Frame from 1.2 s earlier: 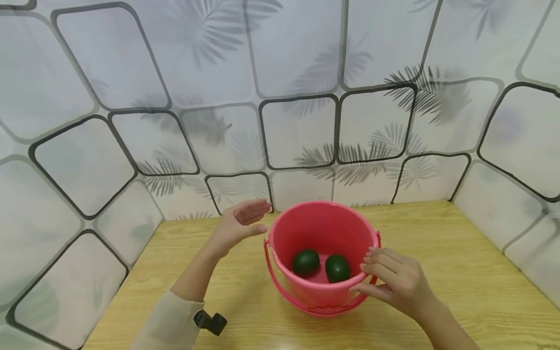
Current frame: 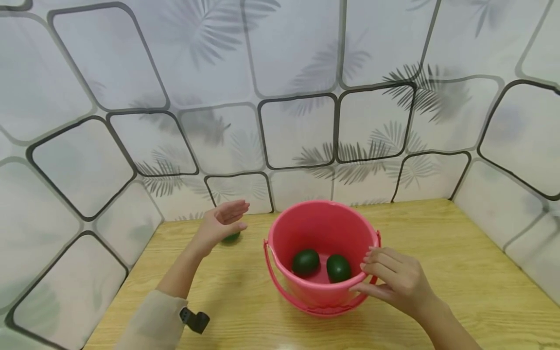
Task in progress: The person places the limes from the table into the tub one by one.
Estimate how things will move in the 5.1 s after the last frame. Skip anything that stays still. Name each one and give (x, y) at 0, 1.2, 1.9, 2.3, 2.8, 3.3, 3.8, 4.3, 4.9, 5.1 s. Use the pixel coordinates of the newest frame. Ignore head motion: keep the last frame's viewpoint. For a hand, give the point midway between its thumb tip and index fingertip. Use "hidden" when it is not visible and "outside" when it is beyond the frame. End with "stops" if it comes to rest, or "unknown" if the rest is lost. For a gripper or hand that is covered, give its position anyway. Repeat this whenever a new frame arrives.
left hand: (247, 212) (242, 213) (239, 215) (236, 216) (235, 218) (232, 223) (230, 225) (229, 227) stops

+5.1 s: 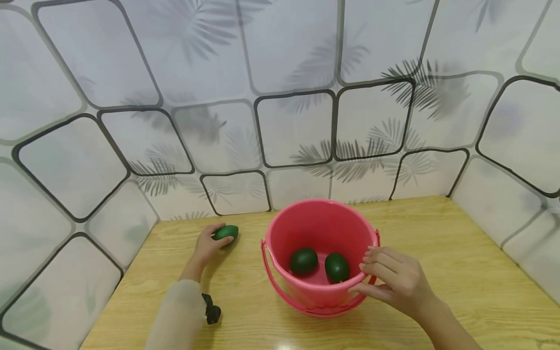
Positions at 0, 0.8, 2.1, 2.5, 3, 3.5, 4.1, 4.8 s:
left hand: (228, 230) (235, 236) stops

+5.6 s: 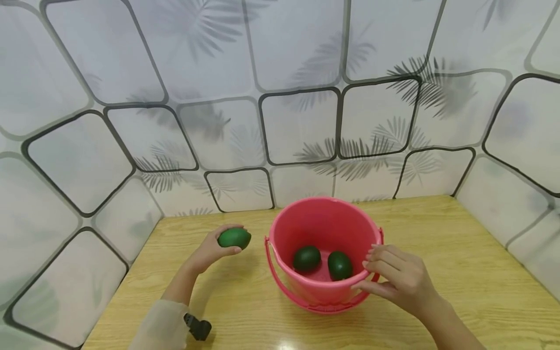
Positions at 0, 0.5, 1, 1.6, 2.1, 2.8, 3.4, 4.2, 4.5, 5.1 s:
green lime: (235, 239) (234, 243) (232, 244) (232, 245) (233, 246) (235, 242) (238, 241) (243, 245) (252, 245) (267, 241)
left hand: (243, 236) (243, 240) (242, 242) (242, 243) (244, 244) (246, 241) (248, 239) (256, 244) (264, 244) (279, 242)

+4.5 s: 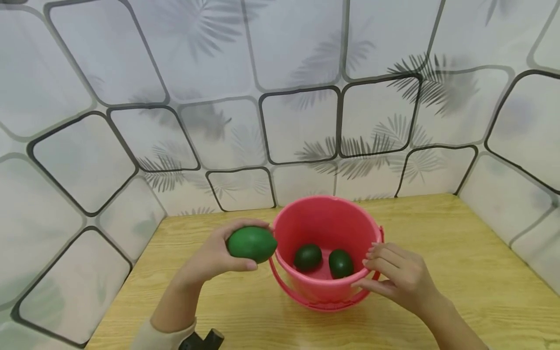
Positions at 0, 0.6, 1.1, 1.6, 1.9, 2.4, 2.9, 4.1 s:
green lime: (252, 244) (266, 240) (279, 239) (293, 236) (298, 233) (310, 226) (317, 227) (315, 276)
left hand: (264, 243) (279, 240) (293, 238) (305, 235) (310, 233) (321, 225) (327, 226) (314, 219)

